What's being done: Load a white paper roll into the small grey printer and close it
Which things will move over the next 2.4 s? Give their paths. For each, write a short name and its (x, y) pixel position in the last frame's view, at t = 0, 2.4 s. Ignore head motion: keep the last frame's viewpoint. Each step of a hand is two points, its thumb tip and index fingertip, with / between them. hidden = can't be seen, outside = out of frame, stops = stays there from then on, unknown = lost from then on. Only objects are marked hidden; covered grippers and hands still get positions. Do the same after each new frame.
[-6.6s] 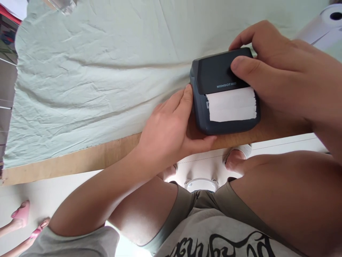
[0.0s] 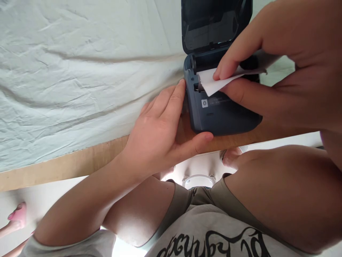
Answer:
white paper roll: (218, 79) (211, 67)
right hand: (246, 62)/(224, 68) (227, 85)/(215, 79)

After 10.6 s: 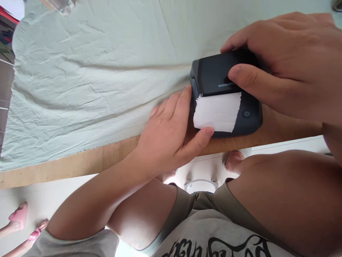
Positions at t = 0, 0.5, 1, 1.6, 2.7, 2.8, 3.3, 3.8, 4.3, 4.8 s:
left hand: (217, 130)/(195, 89) (219, 132)/(199, 89) (217, 131)/(197, 89) (217, 132)/(201, 88) (218, 133)/(200, 89) (218, 133)/(199, 89) (217, 133)/(203, 90) stops
right hand: (238, 66)/(221, 56) (237, 67)/(223, 59) (235, 67)/(220, 58) (239, 67)/(219, 58) (239, 65)/(219, 56) (241, 64)/(220, 55) (256, 56)/(223, 52) (258, 50)/(219, 56) (220, 106)/(199, 119) (274, 70)/(213, 98)

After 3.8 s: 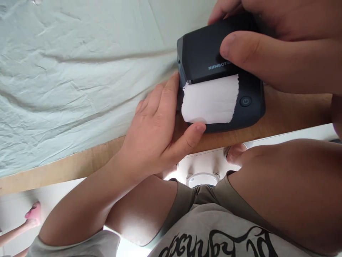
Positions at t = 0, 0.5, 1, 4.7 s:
left hand: (211, 128)/(194, 73) (207, 128)/(193, 75) (209, 127)/(193, 76) (211, 140)/(193, 77)
right hand: (258, 12)/(211, 34) (216, 97)/(196, 112) (280, 42)/(208, 87) outside/(227, 41)

